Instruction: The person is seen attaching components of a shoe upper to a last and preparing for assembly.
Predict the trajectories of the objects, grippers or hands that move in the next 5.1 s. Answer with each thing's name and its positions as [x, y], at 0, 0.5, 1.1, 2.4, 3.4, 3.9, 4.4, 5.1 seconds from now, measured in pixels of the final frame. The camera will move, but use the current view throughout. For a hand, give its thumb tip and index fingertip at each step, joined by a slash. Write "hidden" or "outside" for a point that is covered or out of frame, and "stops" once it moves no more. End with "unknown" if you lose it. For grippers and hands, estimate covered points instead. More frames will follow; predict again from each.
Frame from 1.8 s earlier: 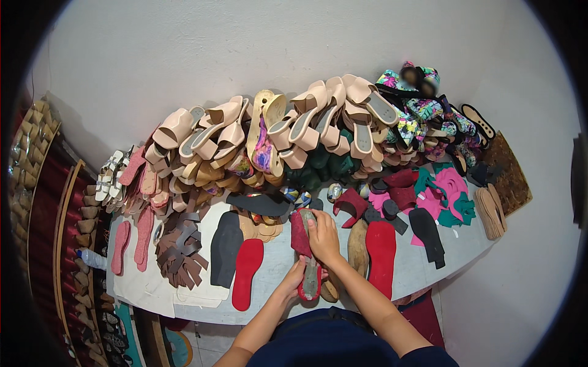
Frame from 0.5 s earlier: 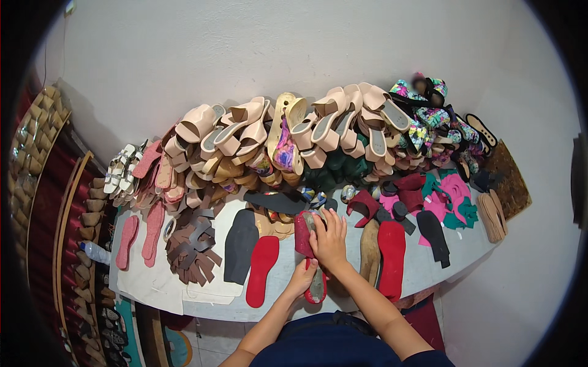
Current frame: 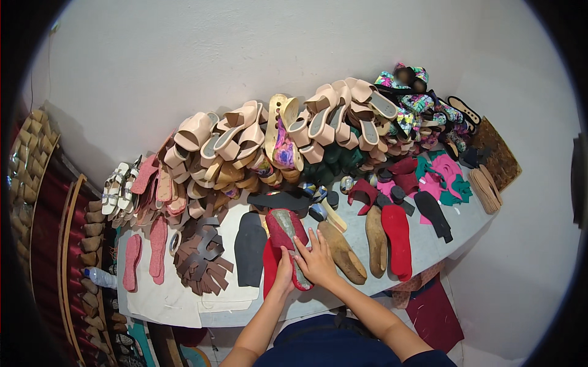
red slide sandal: [289, 248] [273, 258] [307, 246] [357, 233] [238, 268] [223, 274] [229, 270] [230, 270]
dark gray outsole: [249, 248] [249, 248] [249, 248] [249, 248] [249, 248] [252, 250] [259, 257] [287, 255]
left hand: [283, 246]/[301, 244] [261, 255]/[286, 251] [293, 244]/[319, 243] [346, 232]/[370, 231] [225, 270]/[252, 264] [209, 276]/[235, 270] [213, 271]/[239, 267] [214, 269]/[241, 266]
right hand: [297, 257]/[296, 238] [282, 268]/[280, 252] [332, 246]/[328, 243] [373, 231]/[372, 231] [271, 257]/[270, 251] [252, 250]/[259, 227] [264, 238]/[268, 227] [302, 223]/[295, 224]

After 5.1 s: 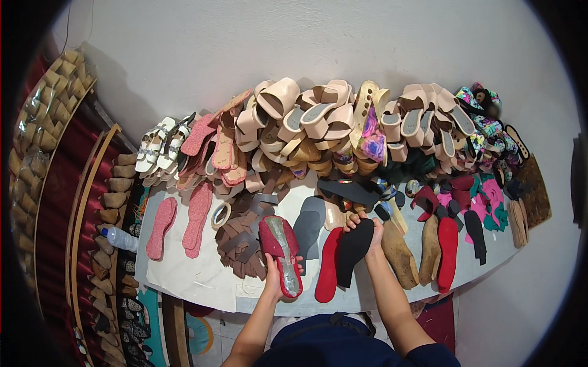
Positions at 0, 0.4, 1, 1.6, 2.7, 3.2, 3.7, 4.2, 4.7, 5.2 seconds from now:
red slide sandal: [282, 255] [288, 255] [288, 254] [293, 255] [285, 260] [355, 258] [430, 243] [444, 238] [447, 237] [443, 230]
dark gray outsole: [353, 250] [344, 255] [333, 263] [355, 261] [362, 260] stops
left hand: [265, 253]/[294, 252] [270, 253]/[298, 254] [270, 253]/[300, 254] [275, 252]/[304, 254] [268, 258]/[296, 261] [347, 256]/[362, 267] [420, 242]/[429, 250] [439, 235]/[446, 241] [441, 234]/[451, 240] [444, 234]/[447, 236]
right hand: [372, 220]/[365, 219] [347, 226]/[346, 221] [341, 260]/[337, 252] [369, 239]/[350, 241] [309, 255]/[322, 239] [387, 230]/[390, 222] [447, 219]/[446, 213] [463, 234]/[473, 225] [480, 217]/[476, 215] [468, 223]/[465, 221]

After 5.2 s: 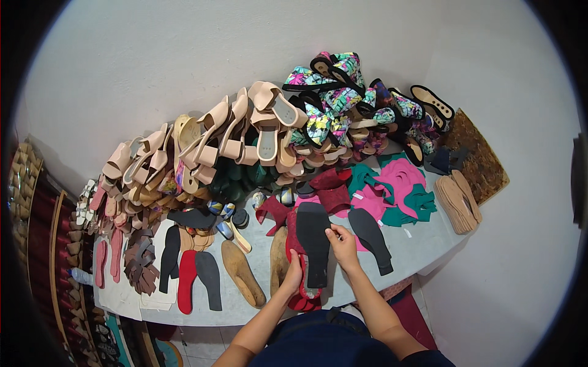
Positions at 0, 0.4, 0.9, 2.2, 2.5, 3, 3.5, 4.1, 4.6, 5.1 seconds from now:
red slide sandal: [295, 243] [302, 241] [301, 245] [310, 240] [313, 241] [321, 242] [318, 240] [309, 257] [318, 236] [328, 240]
black outsole: [314, 242] [318, 241] [314, 242] [324, 241] [327, 243] [334, 243] [332, 241] [312, 244] [329, 242] [336, 242]
left hand: [291, 249]/[312, 247] [305, 250]/[317, 252] [318, 258]/[318, 255] [328, 267]/[328, 252] [328, 273]/[328, 256] [322, 287]/[334, 262] [316, 287]/[330, 262] [312, 272]/[323, 259] [323, 277]/[330, 255] [312, 255]/[325, 271]
right hand: [328, 231]/[328, 228] [328, 235]/[334, 224] [327, 233]/[335, 218] [314, 195]/[317, 196] [318, 192]/[322, 207] [328, 182]/[328, 207] [330, 182]/[329, 199] [297, 224]/[303, 207] [330, 189]/[323, 208] [346, 178]/[336, 201]

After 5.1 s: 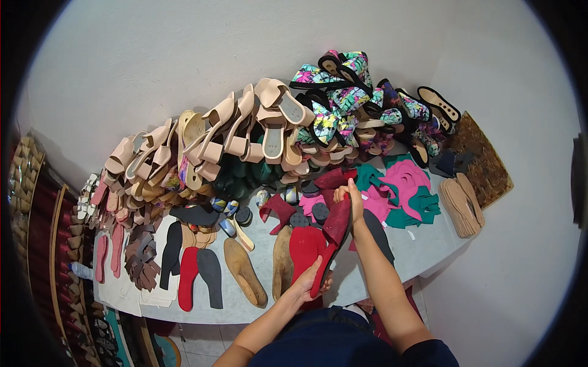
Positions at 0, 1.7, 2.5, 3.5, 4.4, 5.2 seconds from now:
red slide sandal: [333, 240] [318, 244] [330, 248] [281, 245] [287, 280] [323, 271]
patterned block heel with black tip: [320, 212] [320, 212] [320, 212] [318, 213] [347, 284] [355, 283]
left hand: [316, 255]/[328, 271] [315, 263]/[318, 257] [327, 276]/[319, 276] [282, 254]/[281, 245] [288, 290]/[287, 278] [325, 281]/[321, 273]
right hand: [353, 178]/[341, 202] [333, 202]/[327, 204] [343, 209]/[338, 211] [321, 222]/[316, 205] [344, 288]/[355, 272] [360, 286]/[355, 265]

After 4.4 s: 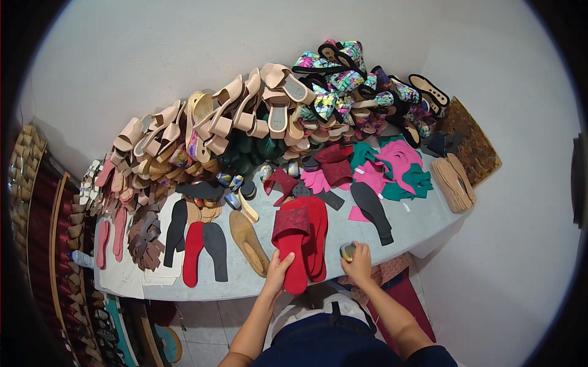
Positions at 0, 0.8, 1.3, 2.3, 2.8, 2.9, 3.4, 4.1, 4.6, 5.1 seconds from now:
red slide sandal: [291, 246] [327, 236] [334, 231] [343, 229] [343, 231] [341, 228] [343, 229] [344, 231] [339, 223] [232, 279]
left hand: [293, 254]/[291, 244] [328, 245]/[323, 239] [337, 239]/[330, 234] [348, 249]/[342, 237] [350, 256]/[339, 245] [350, 261]/[341, 251] [354, 262]/[343, 253] [355, 257]/[347, 258] [354, 259]/[346, 250] [276, 303]/[265, 295]
right hand: [345, 258]/[355, 242] [360, 255]/[354, 234] [360, 256]/[347, 237] [340, 203]/[336, 200] [353, 222]/[356, 208] [351, 234]/[350, 218] [351, 239]/[346, 224] [356, 257]/[351, 251] [357, 255]/[350, 247] [276, 298]/[263, 287]

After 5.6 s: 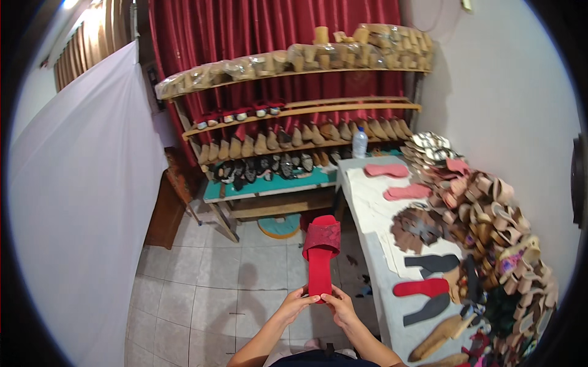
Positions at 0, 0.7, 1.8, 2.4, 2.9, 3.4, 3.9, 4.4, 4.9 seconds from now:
red slide sandal: [322, 257] [293, 146] [293, 103] [294, 104] [292, 104] [292, 104] [292, 104] [292, 104] hidden
left hand: [318, 296]/[317, 286] [296, 167]/[296, 167] [294, 106]/[290, 114] [294, 106]/[289, 108] [294, 117]/[290, 110] [302, 141]/[301, 144] [328, 193]/[324, 198] [390, 285]/[385, 285] outside
right hand: [324, 294]/[325, 283] [300, 168]/[300, 166] [296, 104]/[298, 105] [297, 105]/[301, 106] [298, 116]/[301, 108] [312, 148]/[312, 145] [334, 199]/[336, 197] [390, 287]/[394, 287] outside

